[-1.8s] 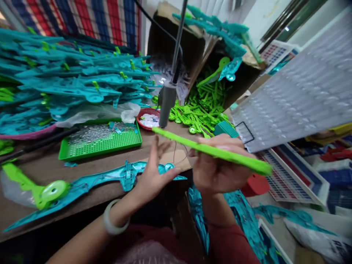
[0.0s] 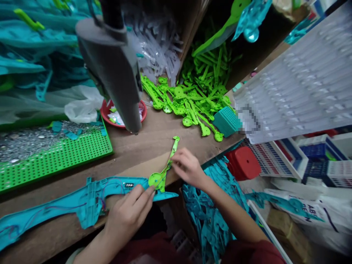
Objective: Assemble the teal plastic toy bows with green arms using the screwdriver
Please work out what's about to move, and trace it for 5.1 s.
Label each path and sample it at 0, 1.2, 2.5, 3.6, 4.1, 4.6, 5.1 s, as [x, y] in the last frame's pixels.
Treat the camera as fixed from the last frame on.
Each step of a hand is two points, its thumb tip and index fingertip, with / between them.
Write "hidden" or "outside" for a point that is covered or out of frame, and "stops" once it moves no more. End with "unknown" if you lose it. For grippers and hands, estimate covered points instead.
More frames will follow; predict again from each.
teal plastic bow body: [67, 204] [67, 204] [67, 204] [67, 204] [67, 204] [67, 204] [26, 231]
green arm base half: [167, 167] [166, 168] [167, 166] hidden [151, 165] stops
translucent plastic insert: hidden hidden hidden hidden [171, 142] [177, 133] [177, 133]
left hand: [151, 196]/[156, 188] [155, 191]/[154, 198] [135, 190]/[141, 191] unknown
right hand: [174, 162]/[170, 159] [163, 171]/[163, 173] [157, 192]/[152, 184] unknown

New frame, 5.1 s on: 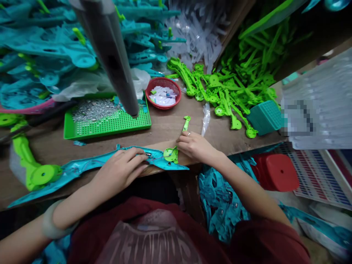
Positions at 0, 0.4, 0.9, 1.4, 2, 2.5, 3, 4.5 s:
translucent plastic insert: [206, 119] [206, 119] [206, 119] [206, 119] [206, 119] [206, 119] [206, 119] [201, 140]
left hand: [145, 166]/[147, 161] [141, 165]/[140, 168] [156, 169]/[158, 159] [170, 168]/[169, 161] [161, 160]/[158, 164] [158, 156]/[157, 161] [162, 167]/[162, 161] [149, 168]/[160, 162]
right hand: [177, 147]/[180, 149] [177, 146]/[181, 149] [176, 146]/[181, 149] [176, 146]/[180, 149] [177, 146]/[181, 149] [176, 158]/[173, 156] [170, 164]/[167, 161] [204, 144]/[205, 135]

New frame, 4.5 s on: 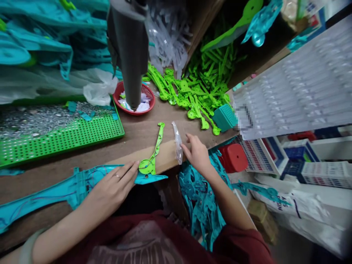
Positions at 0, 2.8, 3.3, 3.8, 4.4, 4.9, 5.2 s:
green arm base half: [156, 153] hidden [154, 154] [154, 155] [154, 147] stops
translucent plastic insert: [178, 143] [154, 142] stops
green arm cover half: hidden [185, 128] [181, 141] [174, 148] [154, 153] [156, 150] [156, 150]
right hand: [181, 146]/[180, 138] [187, 135]/[183, 128] [185, 155]/[175, 144] [172, 172]/[164, 154] [154, 178]/[144, 164] stops

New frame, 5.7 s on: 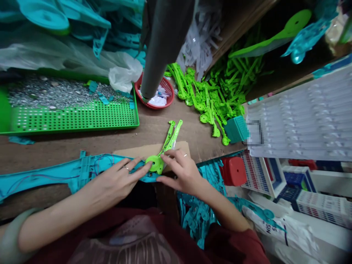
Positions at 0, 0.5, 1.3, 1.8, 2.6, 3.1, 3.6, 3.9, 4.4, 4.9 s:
green arm base half: [166, 144] [165, 148] [164, 150] [166, 151] [166, 150] [166, 150] [161, 152] stops
translucent plastic insert: [172, 142] [172, 142] [172, 142] [179, 151] [174, 147] [173, 147] [160, 151] stops
green arm cover half: [168, 148] [166, 148] [165, 151] [167, 151] [166, 149] [166, 149] [161, 152] stops
gray electric screwdriver: [165, 40] [165, 40] [165, 40] [165, 40] [165, 40] [165, 40] [165, 40] [150, 56] [148, 60] [144, 67]
green perforated screw tray: [67, 104] [67, 104] [67, 104] [67, 104] [67, 104] [67, 104] [68, 104] [76, 105] [63, 107] [63, 107]
left hand: [128, 179]/[143, 175] [129, 178]/[144, 169] [127, 181]/[141, 177] [129, 180]/[143, 176] [168, 154]/[162, 157] [173, 151]/[165, 156] [121, 126]/[126, 124] [109, 115]/[114, 103] [110, 134]/[114, 121] [151, 184]/[157, 168]
right hand: [160, 176]/[161, 157] [153, 173]/[151, 160] [181, 134]/[181, 128] [177, 121]/[176, 120] [178, 120]/[173, 120] [176, 119]/[173, 123] [178, 110]/[183, 102] [111, 70]/[111, 65] [98, 57]/[109, 52] [99, 66]/[111, 62]

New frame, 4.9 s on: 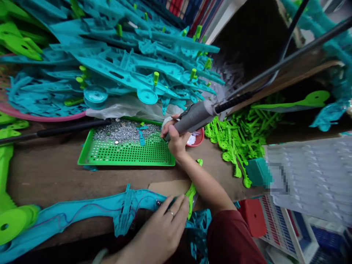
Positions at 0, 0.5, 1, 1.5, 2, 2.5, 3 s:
green arm base half: [191, 193] [185, 190] [187, 191] [185, 192] [183, 188] [185, 188] [188, 185]
green arm cover half: [191, 193] [186, 190] [187, 191] [185, 192] [184, 188] [186, 188] [188, 185]
gray electric screwdriver: [193, 119] [292, 152] [241, 153] [218, 120] [192, 117] [190, 113] [270, 203]
left hand: [184, 229]/[189, 210] [167, 233]/[179, 210] [165, 232]/[180, 212] [169, 230]/[180, 209] [170, 224]/[178, 206] [169, 220]/[181, 204] [168, 223]/[180, 206]
right hand: [170, 124]/[173, 117] [232, 139]/[230, 129] [215, 151]/[214, 145] [190, 131]/[192, 119] [166, 124]/[170, 117] [169, 121]/[170, 116] [223, 194]/[229, 177]

